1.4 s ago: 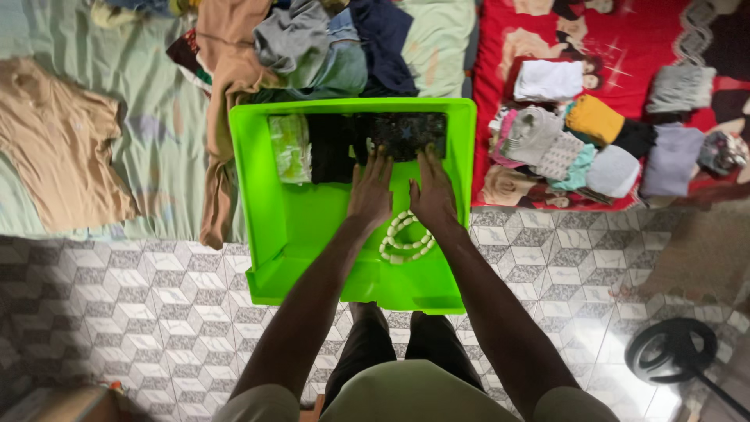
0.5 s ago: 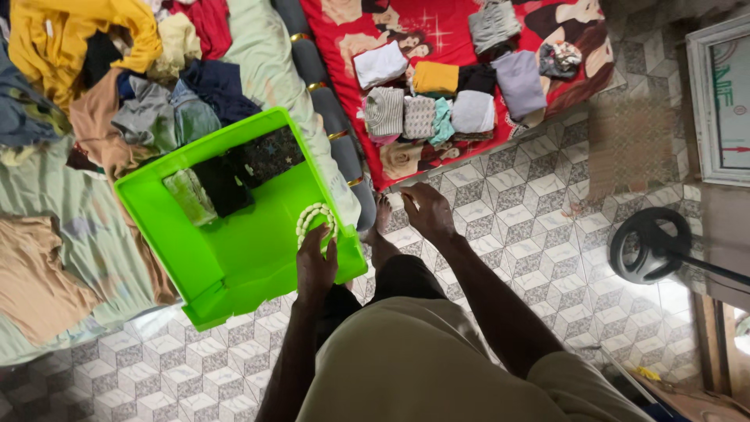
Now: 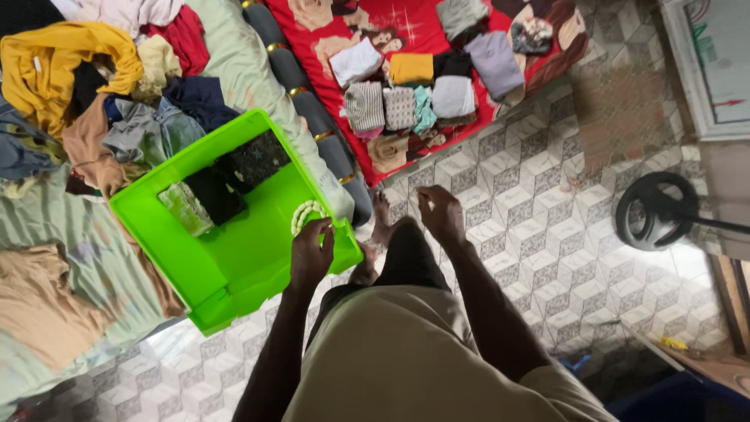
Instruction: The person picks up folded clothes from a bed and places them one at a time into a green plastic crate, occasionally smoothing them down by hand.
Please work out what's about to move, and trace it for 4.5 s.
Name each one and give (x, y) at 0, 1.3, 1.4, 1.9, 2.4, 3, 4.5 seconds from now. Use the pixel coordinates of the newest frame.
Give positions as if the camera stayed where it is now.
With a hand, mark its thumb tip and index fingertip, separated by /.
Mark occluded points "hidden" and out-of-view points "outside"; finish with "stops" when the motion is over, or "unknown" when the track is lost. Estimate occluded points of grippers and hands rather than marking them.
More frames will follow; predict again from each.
folded white patterned garment: (400, 108) (400, 108) (400, 108) (374, 117) (384, 119) (375, 195) (282, 275)
left hand: (332, 229)/(329, 219) (372, 199)/(372, 194) (372, 200)/(372, 195) (373, 205)/(373, 201) (374, 202)/(373, 197) (356, 210)/(335, 193) (284, 277)/(278, 267)
right hand: (420, 196)/(420, 189) (386, 136)/(386, 109) (386, 134)/(383, 105) (384, 117)/(375, 98) (392, 133)/(390, 117) (387, 188)/(387, 169) (297, 270)/(296, 247)

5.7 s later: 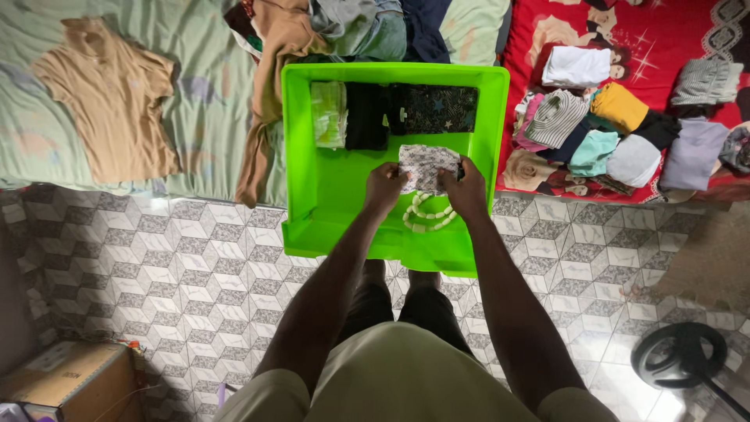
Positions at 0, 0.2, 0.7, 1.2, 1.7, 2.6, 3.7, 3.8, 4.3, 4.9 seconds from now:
folded white patterned garment: (428, 168) (427, 155) (375, 134) (361, 115) (355, 108) (350, 110) (351, 102) (366, 107) stops
left hand: (409, 175)/(402, 174) (408, 164)/(401, 162) (360, 123)/(358, 114) (346, 137)/(347, 118) (347, 154)/(348, 125) (343, 142)/(348, 107) (357, 152)/(350, 114) (357, 161)/(346, 121) (423, 238)/(416, 220) (485, 266)/(480, 247)
right hand: (442, 170)/(449, 160) (438, 158)/(447, 147) (382, 152)/(394, 144) (365, 141)/(387, 137) (359, 134)/(382, 130) (360, 150)/(360, 110) (358, 163)/(360, 114) (360, 164)/(363, 123) (466, 231)/(473, 209) (565, 268)/(566, 254)

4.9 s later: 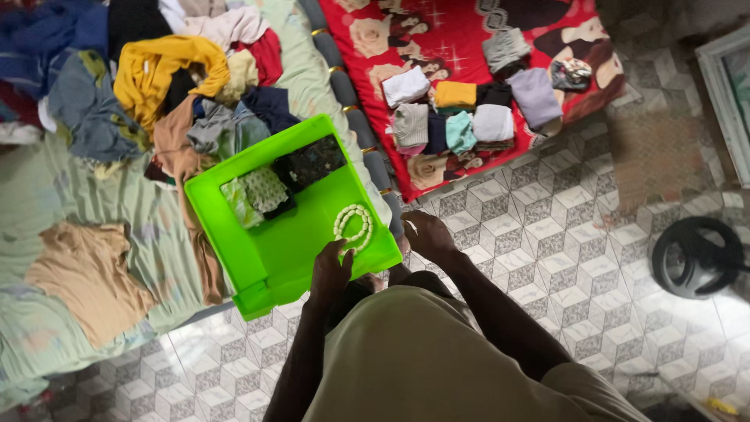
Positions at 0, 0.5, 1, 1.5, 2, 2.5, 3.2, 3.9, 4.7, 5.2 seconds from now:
folded mustard yellow garment: (456, 94) (456, 94) (456, 94) (456, 94) (456, 94) (456, 94) (423, 109) (439, 101) (346, 202) (311, 260)
left hand: (352, 251)/(345, 241) (339, 254)/(335, 245) (348, 261)/(345, 250) (387, 233)/(382, 226) (409, 207)/(408, 206) (420, 190)/(417, 185) (409, 195)/(406, 193) (418, 184)/(411, 172) (353, 205)/(340, 194) (291, 272)/(295, 262)
right hand: (406, 226)/(402, 217) (426, 243)/(425, 236) (440, 238)/(439, 232) (444, 192)/(444, 186) (432, 148)/(433, 147) (423, 134)/(426, 123) (431, 122)/(424, 106) (441, 113)/(439, 113) (368, 207)/(360, 196) (351, 226)/(349, 224)

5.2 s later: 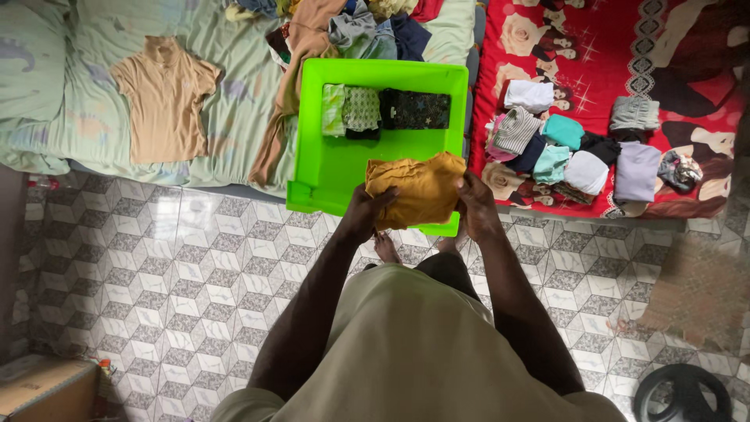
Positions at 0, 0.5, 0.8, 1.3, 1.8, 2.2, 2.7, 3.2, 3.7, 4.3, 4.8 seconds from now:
folded mustard yellow garment: (414, 191) (409, 207) (413, 202) (410, 204) (406, 174) (400, 153) (403, 145) stops
left hand: (395, 191)/(399, 185) (391, 204)/(396, 193) (393, 201)/(398, 193) (390, 203)/(392, 192) (385, 179)/(381, 174) (385, 165)/(381, 160) (391, 159)/(386, 153) (388, 150)/(390, 129) (398, 167)/(401, 140) stops
right hand: (459, 183)/(452, 182) (450, 179)/(445, 174) (447, 169)/(443, 167) (435, 196)/(435, 182) (432, 173)/(437, 161) (425, 159)/(430, 147) (425, 153)/(432, 139) (410, 156)/(421, 136) (397, 164)/(422, 139) (395, 165)/(425, 135) (396, 170)/(425, 136)

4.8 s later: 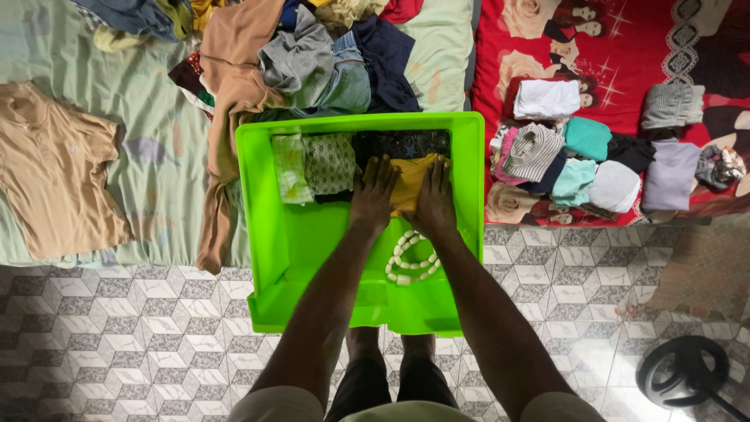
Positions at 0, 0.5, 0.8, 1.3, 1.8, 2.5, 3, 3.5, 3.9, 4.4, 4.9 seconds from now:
folded mustard yellow garment: (410, 182) (426, 182) stops
left hand: (395, 206)/(397, 167) (393, 262)/(391, 250) (407, 296)/(407, 290) (453, 341)/(452, 337) (467, 357)/(464, 349) (456, 359)/(453, 353) (436, 355)/(430, 349) (440, 359)/(437, 349) (467, 350)/(462, 344) (531, 326)/(527, 317) (595, 281)/(590, 274)
right hand: (398, 212)/(432, 163) (421, 266)/(436, 236) (472, 292)/(472, 279) (561, 315)/(563, 309) (576, 330)/(577, 324) (585, 348)/(587, 342) (558, 352)/(556, 343) (565, 353)/(565, 346) (609, 358)/(614, 350) (633, 310)/(636, 304) (587, 217)/(590, 216)

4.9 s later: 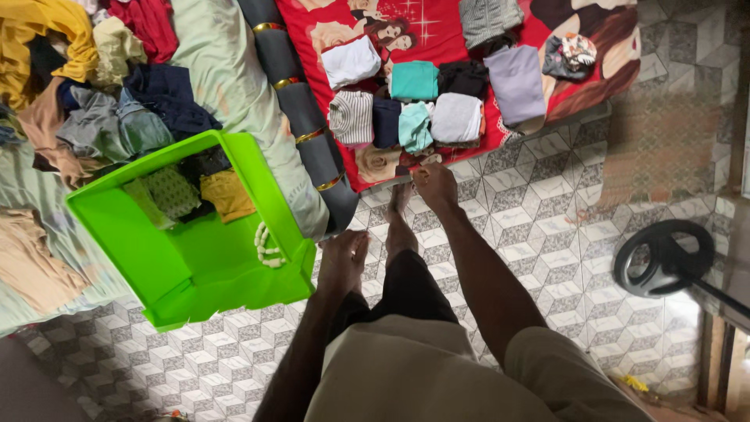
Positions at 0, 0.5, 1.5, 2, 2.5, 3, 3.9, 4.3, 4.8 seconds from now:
folded light mint garment: (415, 127) (405, 124) (404, 139) (366, 212) (298, 299) (252, 336) (240, 322) (238, 318) (232, 314)
left hand: (368, 240)/(366, 234) (373, 238)/(370, 233) (375, 236)/(371, 229) (319, 218)/(359, 217) (292, 303)/(294, 281) (242, 352)/(241, 327) (240, 345)/(239, 322) (240, 332)/(241, 314) (229, 332)/(230, 311)
right hand: (413, 173)/(420, 170) (398, 137)/(420, 134) (406, 148)/(417, 149) (382, 224)/(386, 211) (330, 294)/(333, 266) (257, 327)/(264, 302) (252, 320)/(253, 300) (242, 329)/(244, 301) (242, 315)/(242, 296)

